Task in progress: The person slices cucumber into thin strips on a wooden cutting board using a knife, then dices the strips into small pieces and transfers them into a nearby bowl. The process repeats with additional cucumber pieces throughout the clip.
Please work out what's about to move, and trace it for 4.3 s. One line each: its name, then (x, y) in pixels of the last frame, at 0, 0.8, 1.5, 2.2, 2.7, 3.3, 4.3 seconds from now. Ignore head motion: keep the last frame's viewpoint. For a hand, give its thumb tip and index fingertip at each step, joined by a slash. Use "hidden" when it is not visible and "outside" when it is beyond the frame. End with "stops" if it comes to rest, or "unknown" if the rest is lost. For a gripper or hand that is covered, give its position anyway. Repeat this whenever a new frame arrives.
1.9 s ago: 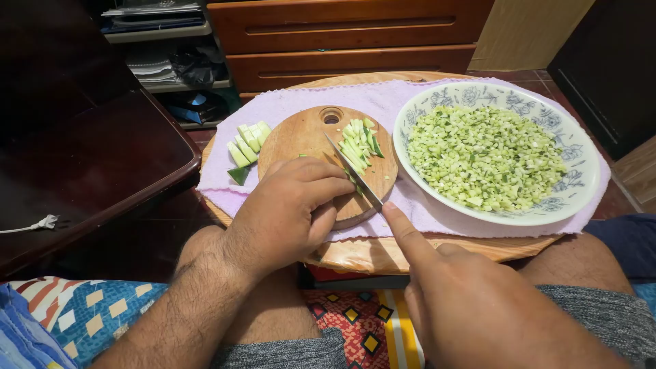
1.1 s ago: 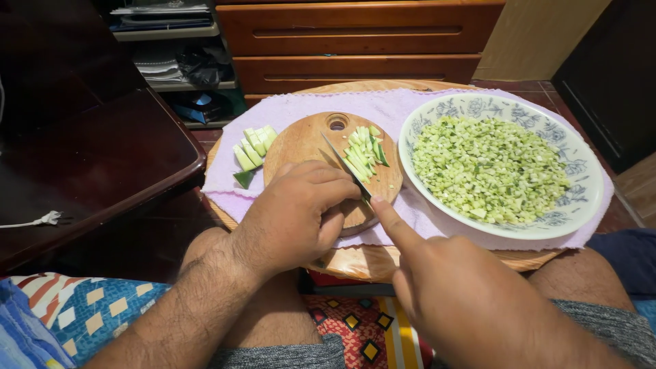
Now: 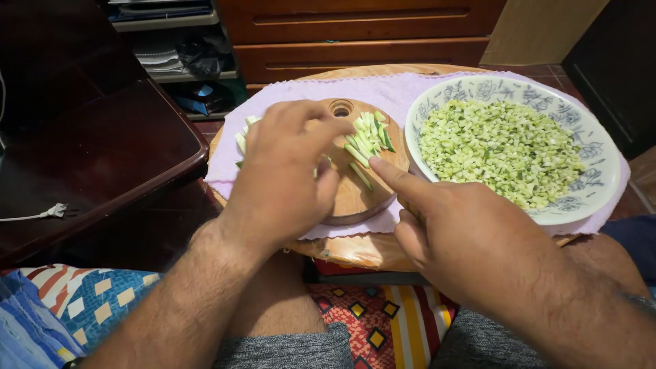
kitchen knife with wooden handle: (395, 191) (392, 185) (416, 171) (414, 179) (413, 181) (404, 198) (407, 204)
small cucumber slice: hidden (327, 168) (332, 166) (335, 160) (337, 168) (345, 170) (340, 183)
left hand: (325, 167)/(346, 132) (308, 153)/(307, 150) (330, 170)/(334, 167) (317, 164)/(318, 157) (331, 173)/(330, 167) (340, 176)/(325, 183) (331, 184)/(335, 177)
right hand: (401, 222)/(376, 161) (407, 233)/(397, 183) (431, 222)/(419, 169) (430, 231)/(419, 175) (429, 232)/(419, 177) (418, 243)/(396, 186) (425, 259)/(411, 195)

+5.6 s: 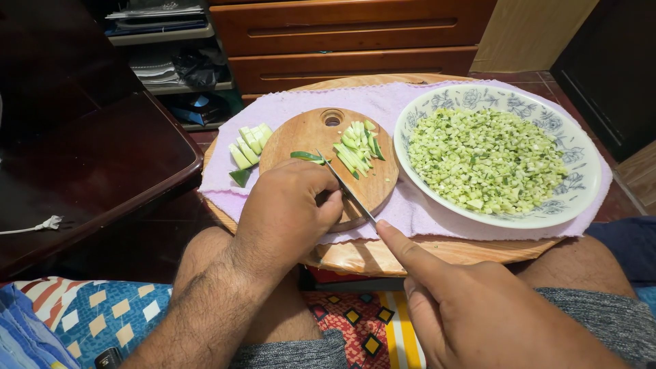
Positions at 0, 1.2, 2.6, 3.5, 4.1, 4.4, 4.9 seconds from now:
kitchen knife with wooden handle: (371, 218) (392, 207) (387, 220) (364, 225) (357, 222) (355, 218) (341, 203)
green-skinned cucumber slice: (315, 160) hidden (320, 173) (332, 197) stops
left hand: (337, 195)/(330, 193) (336, 175)/(325, 177) (310, 177)/(317, 170) (322, 200)/(324, 192) stops
right hand: (418, 300)/(393, 238) (427, 254)/(399, 204) (409, 264)/(379, 216) (398, 291)/(370, 227) (393, 305)/(372, 227) (392, 307)/(373, 233) (381, 279)/(369, 222)

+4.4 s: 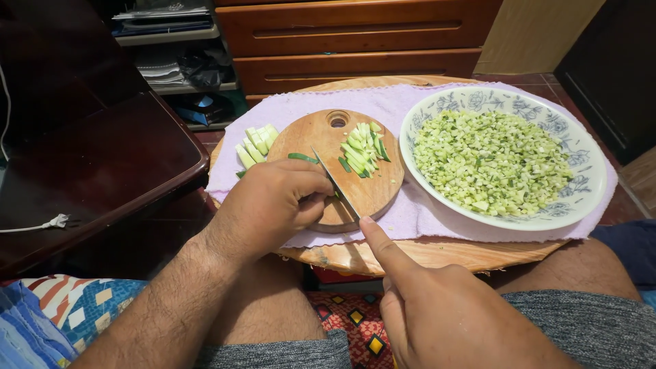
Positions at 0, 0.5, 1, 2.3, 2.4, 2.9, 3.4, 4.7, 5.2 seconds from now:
kitchen knife with wooden handle: (358, 216) (344, 202) (353, 214) (366, 216) (364, 216) (364, 215) (363, 218) (350, 206) (354, 211)
right hand: (394, 305)/(376, 232) (383, 278)/(371, 221) (384, 275)/(368, 214) (402, 276)/(376, 210) (397, 278)/(368, 205) (395, 279)/(369, 205) (393, 280)/(369, 212) (379, 277)/(364, 209) (400, 280)/(373, 210)

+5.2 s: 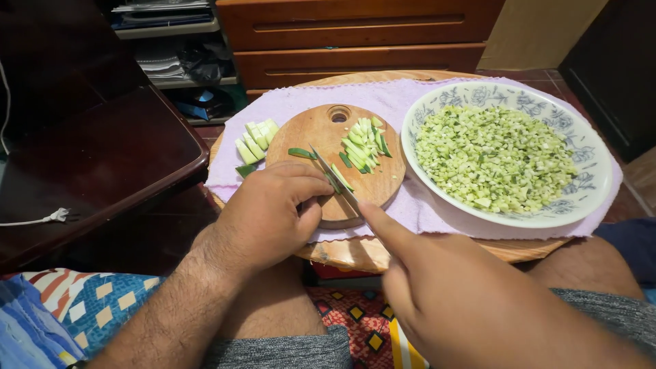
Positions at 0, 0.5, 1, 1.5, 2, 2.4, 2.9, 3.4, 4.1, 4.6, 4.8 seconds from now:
kitchen knife with wooden handle: (355, 207) (370, 217) (365, 209) (391, 206) (396, 205) (398, 212) (399, 211) (408, 207) (399, 201) (398, 203) (399, 208)
green-skinned cucumber slice: (336, 182) (341, 178) (340, 181) (339, 183) (349, 189) (349, 190) (352, 174) (352, 174) (352, 174) hidden hidden
dark green cucumber slice: (301, 154) (301, 154) (301, 154) (301, 154) (301, 154) (301, 154) (301, 154) (301, 154) (318, 164) (330, 181) (328, 184)
left hand: (317, 201)/(329, 189) (315, 197)/(329, 185) (328, 186)/(323, 182) (323, 187)/(327, 167) (330, 192)/(340, 175) (329, 196)/(328, 183) (319, 193)/(317, 186) (314, 140)/(313, 134) (305, 170)/(305, 159) (321, 190)/(315, 184) (316, 187)/(317, 181)
right hand: (401, 278)/(374, 207) (415, 281)/(381, 221) (380, 237)/(349, 178) (410, 237)/(391, 179) (417, 236)/(398, 179) (413, 237)/(393, 181) (415, 243)/(400, 193) (429, 243)/(409, 195) (423, 232)/(400, 182) (421, 239)/(399, 184) (421, 244)/(399, 192)

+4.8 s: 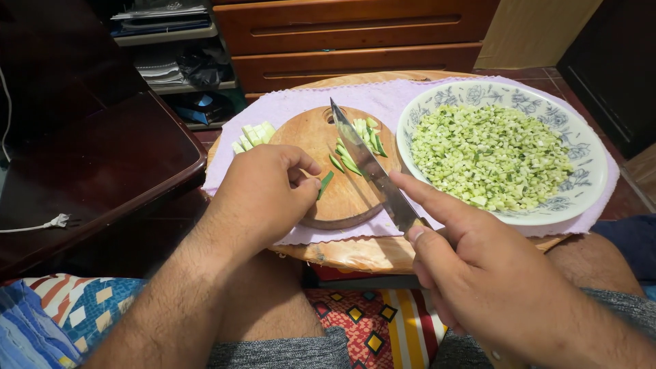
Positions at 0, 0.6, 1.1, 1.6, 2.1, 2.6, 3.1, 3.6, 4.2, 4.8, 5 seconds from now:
kitchen knife with wooden handle: (397, 206) (389, 222) (366, 218) (358, 213) (362, 220) (345, 198) (357, 214) (368, 212) (342, 203) (332, 192) (323, 178)
left hand: (313, 187)/(314, 181) (319, 191)/(321, 185) (326, 193)/(325, 185) (323, 192)/(322, 185) (323, 193)/(322, 188) (325, 194)/(322, 191) (323, 192)/(321, 187) (317, 204)/(318, 194) stops
right hand: (419, 241)/(397, 190) (405, 249)/(375, 191) (392, 269)/(366, 210) (394, 280)/(365, 206) (394, 284)/(363, 217) (386, 273)/(366, 211) (387, 272)/(358, 199) (392, 261)/(369, 201) (383, 277)/(357, 204) (371, 266)/(359, 203) (349, 232)/(337, 173)

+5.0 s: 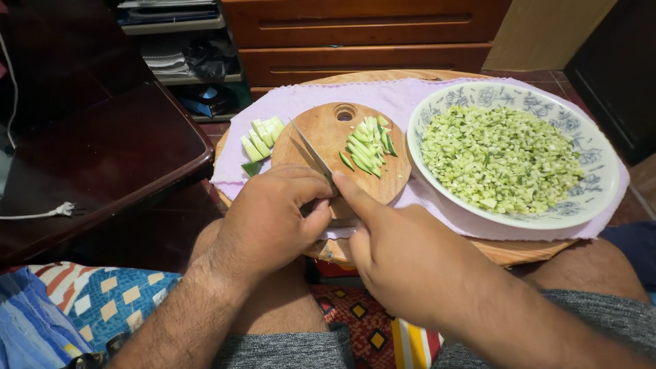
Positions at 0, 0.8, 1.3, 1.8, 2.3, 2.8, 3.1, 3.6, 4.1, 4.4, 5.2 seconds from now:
kitchen knife with wooden handle: (332, 179) (364, 205) (351, 217) (379, 195) (385, 199) (382, 213) (365, 218) (353, 217) (353, 219) (345, 201) (381, 203)
dark green cucumber slice: hidden (339, 175) (324, 183) (321, 170) (327, 178) (326, 187) (327, 184) (327, 187) hidden hidden (343, 161)
left hand: (327, 206)/(325, 197) (321, 179)/(344, 140) (306, 192)/(317, 184) (318, 175)/(314, 177) (326, 189)/(320, 189) (315, 189)/(317, 186) (321, 188)/(318, 187) (320, 189)/(314, 187) (323, 190)/(316, 189) (324, 188)/(317, 187) (333, 169)/(329, 166)
right hand: (357, 235)/(346, 175) (373, 253)/(355, 202) (365, 267)/(350, 223) (398, 234)/(378, 187) (401, 236)/(383, 188) (388, 249)/(376, 202) (372, 259)/(353, 204) (377, 276)/(361, 228) (376, 270)/(358, 219) (365, 237)/(343, 188) (399, 242)/(374, 192)

